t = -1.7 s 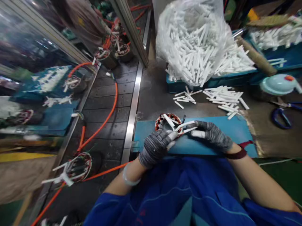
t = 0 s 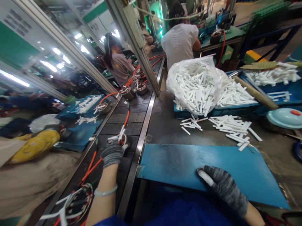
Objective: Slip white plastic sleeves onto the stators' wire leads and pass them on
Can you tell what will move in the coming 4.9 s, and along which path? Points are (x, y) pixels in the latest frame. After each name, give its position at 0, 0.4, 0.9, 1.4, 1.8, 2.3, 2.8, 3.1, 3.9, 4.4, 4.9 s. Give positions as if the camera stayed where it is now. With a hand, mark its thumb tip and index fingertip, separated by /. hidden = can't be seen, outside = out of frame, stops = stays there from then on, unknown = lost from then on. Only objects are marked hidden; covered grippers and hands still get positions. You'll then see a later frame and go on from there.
copper-wound stator with orange cable: (118, 142) (104, 145) stops
left hand: (126, 145)/(118, 140) (163, 157)/(163, 141) (164, 159)/(167, 145) stops

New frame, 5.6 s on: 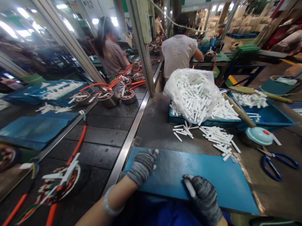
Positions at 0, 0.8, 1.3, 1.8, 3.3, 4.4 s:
copper-wound stator with orange cable: (127, 96) (127, 96) (127, 96) (127, 96) (120, 106) (130, 171)
left hand: (153, 166)/(157, 151) (153, 166)/(156, 150) (154, 165)/(157, 150) (153, 165)/(157, 150) (134, 117)/(132, 104) (142, 166)/(140, 154)

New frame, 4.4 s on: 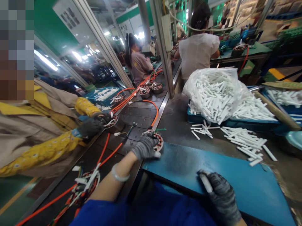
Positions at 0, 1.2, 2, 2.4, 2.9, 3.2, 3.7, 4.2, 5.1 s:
copper-wound stator with orange cable: (155, 143) (182, 157) (185, 157) (184, 156) (186, 156) (189, 156) (185, 153) (181, 153) (185, 152)
white plastic sleeve: hidden hidden hidden hidden hidden hidden (195, 135) (199, 137) (211, 161)
left hand: (161, 155)/(159, 146) (167, 158)/(168, 150) (185, 158)/(186, 158) (184, 155)/(180, 162) (190, 159)/(180, 160) (199, 161)/(187, 159) (177, 172)/(182, 153) (185, 180)/(184, 154) (185, 174)/(188, 164)
right hand: (206, 176)/(197, 171) (195, 165)/(191, 152) (193, 160)/(189, 155) (187, 157)/(187, 159) (189, 160)/(188, 156) (202, 157)/(200, 153) (201, 156)/(202, 152) (201, 138)/(203, 138) (216, 166)/(212, 161)

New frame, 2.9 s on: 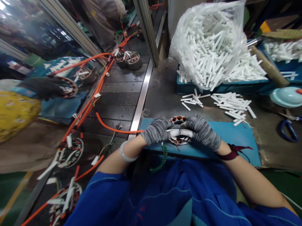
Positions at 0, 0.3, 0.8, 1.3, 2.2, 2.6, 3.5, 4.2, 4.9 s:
copper-wound stator with orange cable: (179, 130) (181, 129) (177, 128) (173, 129) (176, 127) (177, 127) (177, 126) (177, 127) (176, 124)
white plastic sleeve: hidden hidden (186, 107) (189, 108) (203, 130) (198, 129) (194, 130) (194, 127) (196, 124)
left hand: (182, 131)/(172, 133) (190, 132)/(179, 131) (170, 144)/(173, 126) (178, 150)/(175, 128) (177, 145)/(180, 136) (177, 145)/(182, 134) (177, 144)/(184, 134) (180, 143)/(184, 131) (180, 138)/(183, 129)
right hand: (181, 132)/(179, 128) (194, 127)/(191, 124) (192, 126)/(193, 123) (191, 109)/(193, 109) (207, 133)/(203, 129) (198, 131)/(192, 127) (194, 130)/(192, 133) (192, 123)/(204, 141) (200, 107)/(204, 104)

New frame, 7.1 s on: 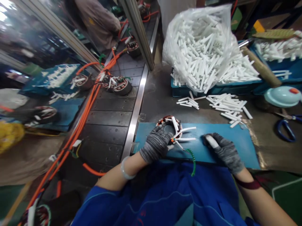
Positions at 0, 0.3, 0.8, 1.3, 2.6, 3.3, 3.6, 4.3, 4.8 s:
copper-wound stator with orange cable: (169, 130) (144, 126) (105, 120) (85, 146) stops
copper-wound stator with orange cable: (121, 86) (121, 86) (121, 86) (121, 86) (134, 117) (162, 144) (163, 142) (167, 146) (171, 145)
white plastic sleeve: (189, 129) (160, 115) (109, 110) hidden (80, 128) stops
white plastic sleeve: (188, 139) (161, 122) hidden hidden (85, 129) stops
left hand: (173, 144)/(173, 135) (151, 138)/(148, 127) (117, 120)/(107, 121) (118, 102)/(113, 96) (145, 128)/(143, 117) (171, 138)/(178, 126) (171, 133)/(173, 128) (173, 142)/(171, 140) (176, 142)/(172, 139)
right hand: (207, 139)/(205, 140) (207, 142)/(203, 140) (205, 142)/(202, 139) (205, 143)/(203, 140) (204, 142)/(202, 138) (184, 140)/(175, 133) (182, 136)/(174, 129) (172, 141)/(177, 142) (176, 141)/(177, 141)

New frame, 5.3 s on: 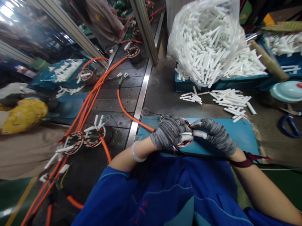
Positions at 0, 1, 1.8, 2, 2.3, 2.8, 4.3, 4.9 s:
copper-wound stator with orange cable: (181, 132) (177, 123) stops
white plastic sleeve: hidden (202, 104) (190, 119) (189, 120) (190, 119) (189, 120) (185, 124) (187, 126)
left hand: (191, 138)/(187, 129) (173, 133)/(173, 126) (176, 131)/(174, 126) (177, 131)/(175, 126) (176, 130)/(174, 126) (177, 130)/(174, 126) (177, 131)/(175, 128) (179, 134)/(176, 126)
right hand: (194, 133)/(192, 128) (200, 108)/(202, 107) (194, 117)/(190, 116) (191, 120)/(186, 117) (194, 117)/(189, 115) (193, 121)/(188, 117) (182, 122)/(185, 123) (200, 112)/(202, 106)

